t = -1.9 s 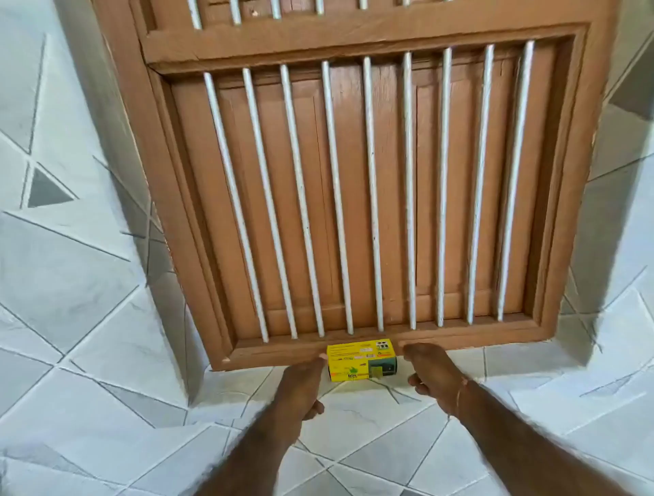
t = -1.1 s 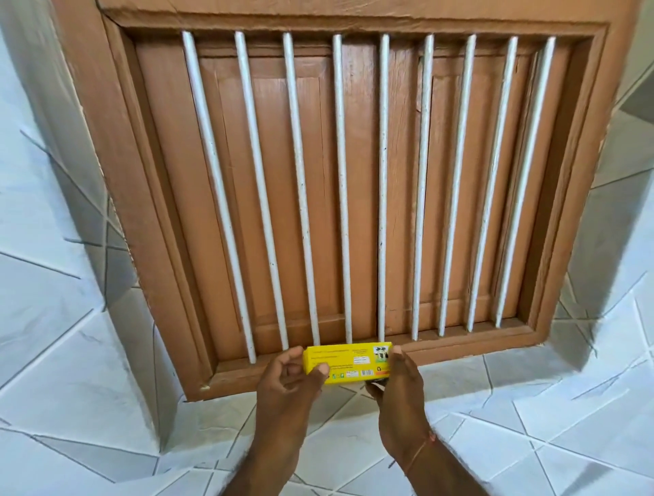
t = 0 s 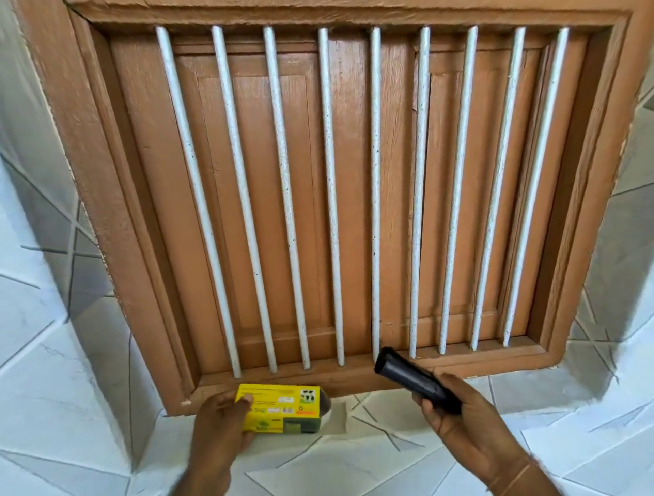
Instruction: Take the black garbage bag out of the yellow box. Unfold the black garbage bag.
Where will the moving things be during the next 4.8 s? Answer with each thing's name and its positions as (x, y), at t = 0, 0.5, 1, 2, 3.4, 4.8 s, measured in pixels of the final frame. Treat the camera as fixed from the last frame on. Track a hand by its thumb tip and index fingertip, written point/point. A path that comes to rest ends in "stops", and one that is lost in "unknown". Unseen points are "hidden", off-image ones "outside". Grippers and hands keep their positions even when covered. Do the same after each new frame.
yellow cardboard box: (280, 408) (295, 407) stops
roll of black garbage bags: (417, 380) (368, 421) (362, 475) outside hidden outside
left hand: (251, 395)/(249, 397) (330, 400)/(322, 373) (328, 410)/(332, 419) outside unknown
right hand: (430, 374)/(424, 374) (376, 389)/(380, 407) (350, 439)/(328, 429) outside unknown

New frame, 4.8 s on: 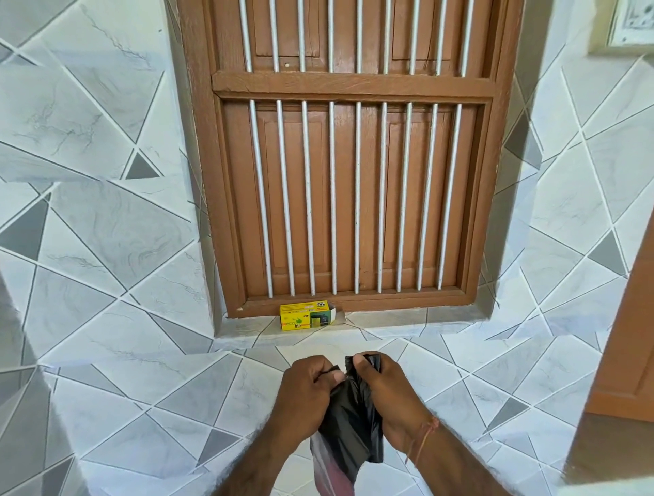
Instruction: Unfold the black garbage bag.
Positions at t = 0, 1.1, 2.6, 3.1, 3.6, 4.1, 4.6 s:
yellow cardboard box: (306, 315) (308, 314) (307, 301) (314, 297) (324, 299) stops
roll of black garbage bags: (370, 404) (378, 319) (335, 285) (326, 276) hidden hidden hidden
black garbage bag: (342, 430) (274, 377) (281, 322) (295, 316) (308, 314) stops
left hand: (336, 368)/(331, 385) (309, 339)/(311, 307) (307, 299)/(315, 269) (320, 295)/(321, 264) (326, 295)/(325, 274) (332, 296)/(330, 269) (331, 287)/(328, 254)
right hand: (355, 355)/(348, 363) (383, 318)/(392, 314) (342, 289)/(343, 276) (324, 279)/(327, 259) (340, 279)/(340, 276) (330, 289)/(333, 276) (331, 288)/(329, 282)

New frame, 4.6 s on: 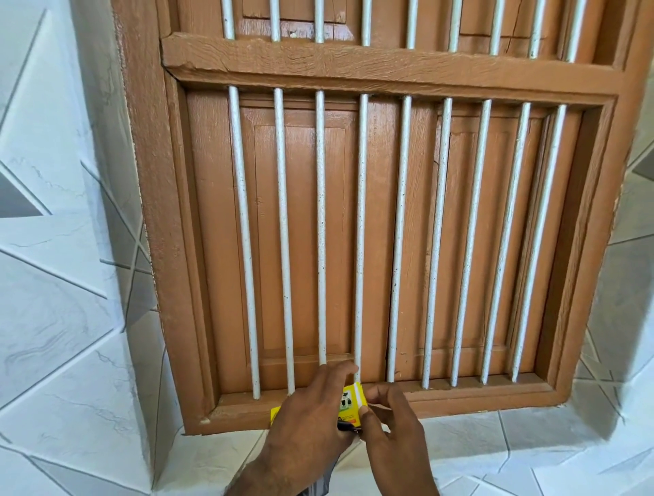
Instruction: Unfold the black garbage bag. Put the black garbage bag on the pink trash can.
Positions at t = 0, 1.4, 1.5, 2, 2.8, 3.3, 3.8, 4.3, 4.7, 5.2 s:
yellow cardboard box: (345, 407) (376, 433) stops
black garbage bag: (318, 486) (300, 464) (280, 475) outside hidden hidden hidden hidden hidden hidden
left hand: (367, 420)/(360, 353) (257, 289)/(268, 300) (205, 248)/(219, 267) outside unknown
right hand: (362, 409)/(360, 403) outside outside outside unknown

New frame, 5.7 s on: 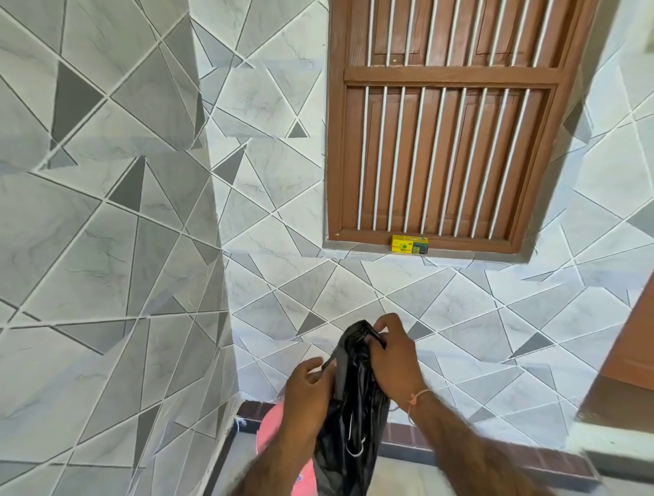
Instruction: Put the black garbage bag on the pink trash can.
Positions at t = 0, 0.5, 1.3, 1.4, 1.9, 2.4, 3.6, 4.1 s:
black garbage bag: (353, 409) (341, 397) (348, 395) (347, 408) (370, 437) (358, 422) stops
left hand: (340, 364)/(332, 365) (280, 309)/(286, 338) (272, 379)/(278, 374) (256, 390)/(260, 379) (355, 450)/(361, 444) (268, 406)/(268, 400) (284, 395)/(276, 389) (270, 396)/(263, 394)
right hand: (372, 336)/(374, 332) (385, 346)/(386, 369) (426, 358)/(426, 372) (439, 376)/(442, 386) (392, 383)/(368, 380) (441, 385)/(424, 384) (446, 419)/(441, 409) (420, 410)/(439, 411)

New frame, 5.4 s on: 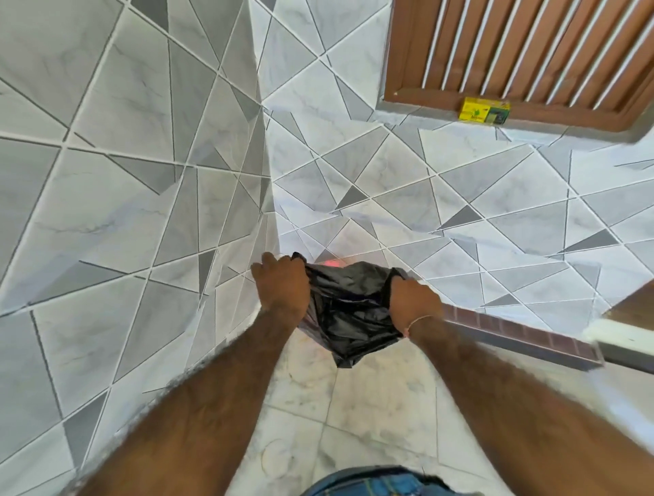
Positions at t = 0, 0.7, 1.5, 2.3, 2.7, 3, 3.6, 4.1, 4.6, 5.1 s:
black garbage bag: (349, 309) (375, 276) (381, 301) (371, 269) (365, 303) (347, 304) (345, 286) (352, 262) (336, 224) (311, 225)
left hand: (302, 275)/(297, 271) (340, 268)/(318, 247) (314, 263)/(304, 245) (313, 220)/(295, 177) (319, 266)/(319, 263) (280, 277)/(273, 267) (284, 266)/(281, 269) (305, 254)/(298, 245) (283, 218)/(275, 213) (269, 209)/(264, 208)
right hand: (402, 294)/(398, 287) (439, 279)/(434, 273) (442, 283)/(446, 287) (443, 231)/(440, 225) (437, 284)/(431, 268) (428, 301)/(428, 293) (411, 289)/(408, 290) (405, 250)/(402, 246) (391, 211)/(390, 208) (359, 214)/(359, 213)

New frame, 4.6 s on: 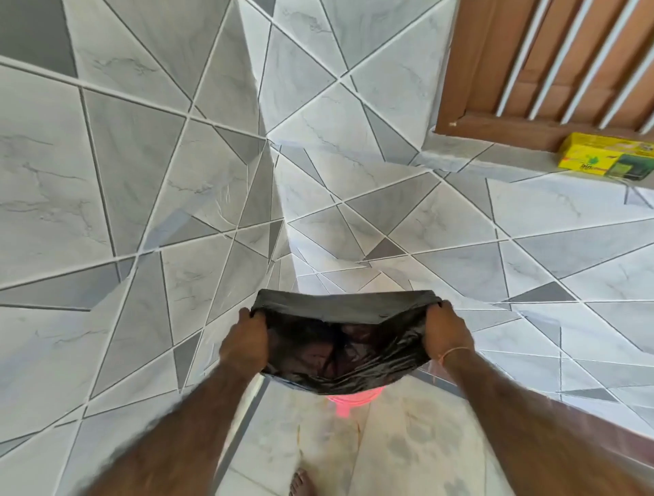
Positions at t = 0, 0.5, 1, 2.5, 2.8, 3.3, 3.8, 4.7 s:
black garbage bag: (344, 342) (312, 329) (302, 317) (346, 329) (349, 335) (343, 359) (347, 356) (341, 359)
left hand: (266, 333)/(258, 318) (254, 305)/(249, 297) (265, 314)/(266, 277) (324, 328)/(327, 318) (324, 333)/(330, 323) (313, 353)/(309, 339) (306, 349)/(305, 341) (302, 365)/(302, 349)
right hand: (431, 324)/(430, 313) (382, 316)/(383, 309) (351, 313)/(349, 282) (369, 331)/(370, 312) (374, 341)/(373, 325) (382, 373)/(389, 365) (393, 374)/(398, 366) (380, 371)/(383, 374)

